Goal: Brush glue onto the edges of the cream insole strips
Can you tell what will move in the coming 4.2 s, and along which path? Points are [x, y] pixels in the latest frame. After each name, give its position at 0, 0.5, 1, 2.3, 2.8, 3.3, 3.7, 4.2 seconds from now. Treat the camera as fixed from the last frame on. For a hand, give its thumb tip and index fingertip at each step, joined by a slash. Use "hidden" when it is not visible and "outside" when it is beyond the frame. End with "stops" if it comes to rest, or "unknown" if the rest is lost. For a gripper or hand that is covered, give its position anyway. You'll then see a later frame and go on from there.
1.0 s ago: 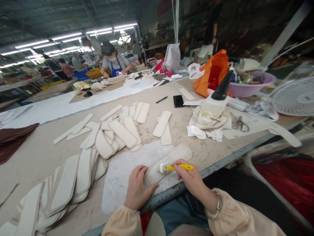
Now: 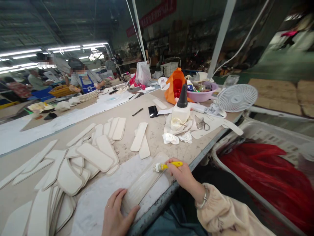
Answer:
yellow glue brush: [169, 165] [175, 166] [190, 156] [194, 152] [188, 162] [170, 157] [166, 156] [165, 157]
cream insole strip: hidden hidden hidden [133, 134] [161, 192] [149, 182] stops
right hand: [169, 163]/[166, 166] [173, 165]/[170, 168] [189, 156]/[183, 156] [189, 153]/[186, 149] [179, 163]/[185, 162] [162, 159]/[167, 159] [158, 158]/[163, 158] [158, 159]/[162, 158]

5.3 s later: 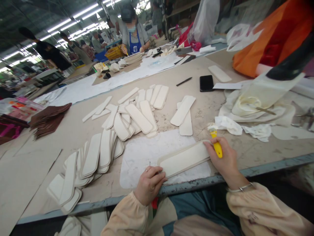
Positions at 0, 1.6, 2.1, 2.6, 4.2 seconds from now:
yellow glue brush: [216, 142] [197, 152] [219, 149] [221, 146] [286, 152]
beige insole backing strip: [184, 161] [184, 161] [184, 161] [184, 161] [239, 182]
cream insole strip: [184, 159] [181, 160] [181, 160] [181, 160] [227, 177]
right hand: [205, 143]/[211, 143] [189, 162]/[193, 158] [210, 153]/[214, 151] [209, 154]/[216, 148] [267, 150]/[282, 157]

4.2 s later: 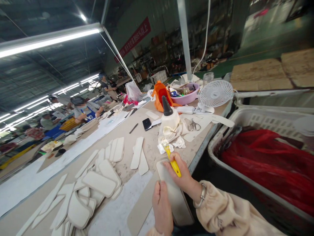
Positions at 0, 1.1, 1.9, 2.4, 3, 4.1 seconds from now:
yellow glue brush: [172, 159] [176, 155] [178, 153] [177, 155] [167, 165] [157, 173]
beige insole backing strip: [174, 193] [178, 193] [179, 192] [180, 197] [159, 209] [153, 219]
cream insole strip: [174, 193] [178, 193] [179, 192] [180, 197] [159, 209] [153, 219]
right hand: [167, 163]/[172, 163] [169, 159]/[176, 158] [171, 156]/[178, 155] [170, 158]/[176, 156] [161, 170]/[165, 168] [154, 189]/[155, 180]

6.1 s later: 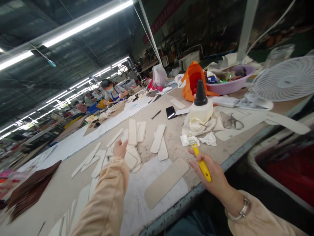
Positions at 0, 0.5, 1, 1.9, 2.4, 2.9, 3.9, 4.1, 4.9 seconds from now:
yellow glue brush: [201, 162] [205, 160] [203, 161] [201, 121] [205, 118] [215, 120] [170, 180] [186, 165] [171, 181]
right hand: [192, 165]/[197, 164] [200, 160]/[197, 156] [199, 161]/[195, 157] [196, 119]/[199, 125] [200, 116]/[201, 120] [218, 110]/[213, 117] [166, 179]/[167, 181] [181, 164]/[184, 166] [167, 179]/[169, 184]

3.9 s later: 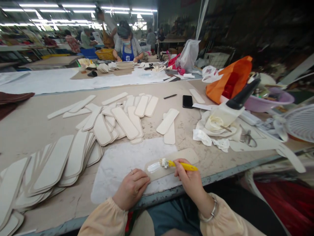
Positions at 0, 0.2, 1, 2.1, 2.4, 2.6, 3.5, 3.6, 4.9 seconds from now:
yellow glue brush: [181, 165] [202, 158] [182, 167] [194, 172] [182, 178] [179, 174] [189, 166] [195, 165] [198, 169]
right hand: [177, 163]/[174, 165] [198, 156]/[196, 158] [179, 164]/[177, 168] [190, 171]/[188, 169] [178, 177]/[174, 177] [175, 170]/[172, 173] [186, 163]/[183, 164] [192, 162]/[189, 163] [194, 168]/[190, 164]

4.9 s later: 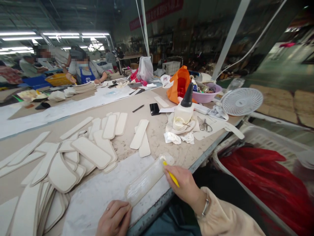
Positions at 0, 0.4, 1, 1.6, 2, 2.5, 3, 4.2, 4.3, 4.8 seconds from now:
yellow glue brush: [170, 173] [166, 178] [178, 164] [194, 156] [196, 156] [195, 154] [184, 162] [171, 155] [170, 155] [155, 178]
cream insole strip: [139, 134] [139, 134] [139, 134] [139, 134] [140, 133] [120, 132] [154, 200] [149, 178] [148, 178] [151, 177]
right hand: [166, 174]/[163, 171] [162, 180]/[160, 178] [175, 163]/[172, 168] [192, 154]/[187, 157] [194, 154]/[188, 155] [190, 155]/[186, 150] [177, 165]/[180, 160] [165, 159]/[166, 153] [165, 159]/[166, 153] [153, 182]/[153, 181]

